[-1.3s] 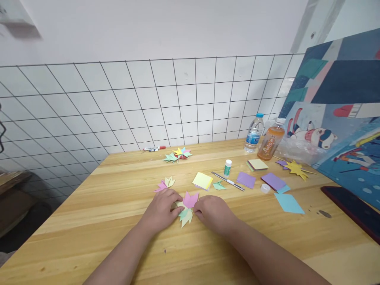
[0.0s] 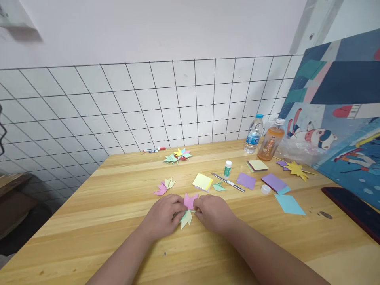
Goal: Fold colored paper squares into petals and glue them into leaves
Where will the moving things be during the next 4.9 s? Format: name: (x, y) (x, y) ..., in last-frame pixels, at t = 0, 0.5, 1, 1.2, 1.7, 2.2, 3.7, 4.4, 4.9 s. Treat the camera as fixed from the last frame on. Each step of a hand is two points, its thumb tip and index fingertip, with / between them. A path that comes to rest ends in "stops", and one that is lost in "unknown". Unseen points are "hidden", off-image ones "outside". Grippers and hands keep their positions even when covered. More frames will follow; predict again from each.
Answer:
pink, yellow and green paper leaf with stem: (188, 209) (185, 210) (185, 197) (184, 192) (184, 200) (181, 199) (179, 194) (175, 193) (186, 198)
left hand: (180, 212)/(189, 212) (171, 198)/(176, 197) (170, 188)/(172, 183) (172, 191)/(177, 186) (182, 199)/(180, 194) (182, 199)/(174, 196) (179, 195)/(179, 188) (179, 194)/(174, 185) (190, 201)/(186, 192)
right hand: (197, 211)/(198, 211) (198, 201)/(194, 200) (197, 195)/(197, 196) (196, 192)/(198, 193) (194, 197)/(195, 187) (199, 200)/(200, 203) (194, 200)/(186, 198) (190, 206)/(189, 199) (190, 202)/(191, 200)

